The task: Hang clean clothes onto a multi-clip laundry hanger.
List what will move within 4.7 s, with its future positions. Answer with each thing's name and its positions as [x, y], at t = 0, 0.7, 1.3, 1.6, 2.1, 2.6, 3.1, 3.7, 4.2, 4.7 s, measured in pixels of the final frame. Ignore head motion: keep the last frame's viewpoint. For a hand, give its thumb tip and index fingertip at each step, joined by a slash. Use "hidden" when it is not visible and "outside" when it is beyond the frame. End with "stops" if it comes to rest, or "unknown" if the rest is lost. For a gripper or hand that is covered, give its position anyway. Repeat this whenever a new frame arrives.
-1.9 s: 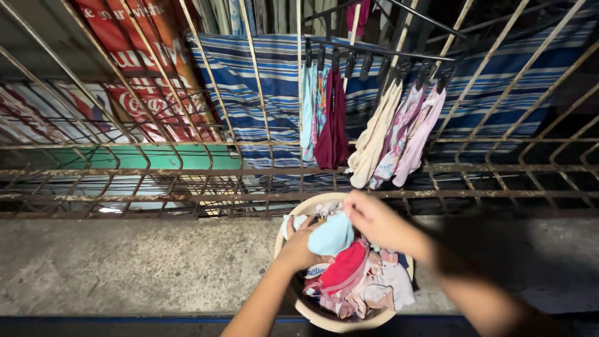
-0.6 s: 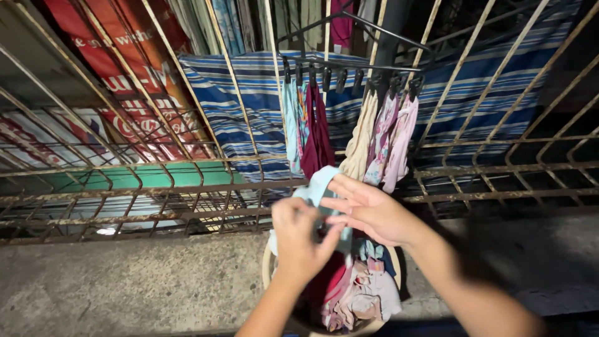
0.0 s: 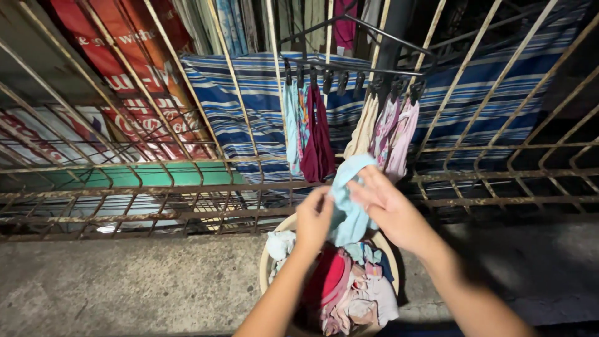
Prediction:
light blue underwear: [350, 204] [344, 213] [324, 176] [311, 163] [315, 160] [316, 161] [318, 158] [318, 161] [321, 163] [322, 162]
left hand: [332, 198]/[332, 192] [332, 172]/[331, 164] [309, 121]/[313, 125] [305, 120]/[307, 121] [306, 121]/[308, 122] [306, 123]/[306, 121] [310, 116]/[309, 116] [312, 113]/[312, 111] [314, 123]/[313, 123] [315, 120]/[314, 116]
right hand: [367, 207]/[365, 161] [339, 180]/[337, 169] [325, 120]/[318, 118] [319, 101]/[322, 96] [321, 98]/[323, 97] [324, 98]/[320, 101] [328, 99]/[327, 101] [329, 103]/[328, 104] [333, 103]/[329, 105] [327, 111]/[331, 110]

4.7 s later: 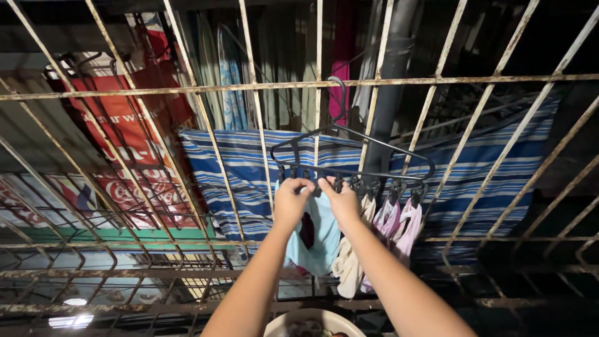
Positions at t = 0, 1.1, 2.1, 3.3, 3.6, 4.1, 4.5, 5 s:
light blue underwear: [318, 234] [318, 219] [321, 224] stops
mint green underwear: hidden hidden hidden outside outside outside outside [369, 320]
left hand: [311, 190]/[310, 186] [303, 263]/[311, 234] outside/[305, 334] outside/[317, 317] [316, 330]/[312, 310] outside/[316, 334] outside [239, 287]/[238, 290]
right hand: [322, 181]/[325, 178] [330, 257]/[329, 239] outside outside [367, 316]/[364, 304] outside/[388, 330] outside/[383, 328] [418, 303]/[409, 293]

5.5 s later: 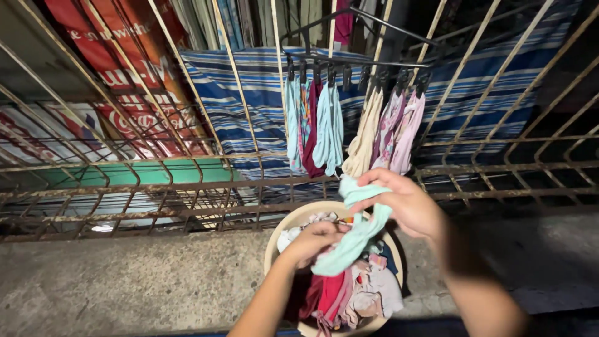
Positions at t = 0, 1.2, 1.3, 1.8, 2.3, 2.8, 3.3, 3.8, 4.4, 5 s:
mint green underwear: [356, 229] [337, 219] [337, 220] [343, 225] [336, 235] [335, 228] [347, 237] [346, 205] [329, 151] [326, 155]
left hand: [341, 237]/[337, 239] [277, 205]/[268, 198] [279, 206]/[276, 203] [287, 219]/[299, 231] [312, 216]/[320, 227] [270, 180]/[276, 164] [338, 176]/[341, 165] [331, 137]/[334, 139] [338, 108]/[338, 106] [332, 113]/[329, 111]
right hand: [373, 199]/[359, 185] [393, 198]/[395, 193] [392, 198]/[389, 199] [407, 174]/[394, 176] [369, 212]/[359, 203] [396, 298]/[381, 284] [342, 185]/[347, 167] [361, 138]/[352, 142] [346, 106]/[354, 99] [354, 88]/[341, 91]

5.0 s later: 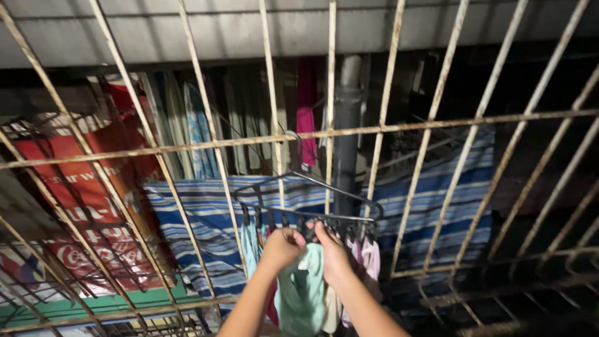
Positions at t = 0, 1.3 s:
mint green underwear: [301, 290] [311, 300]

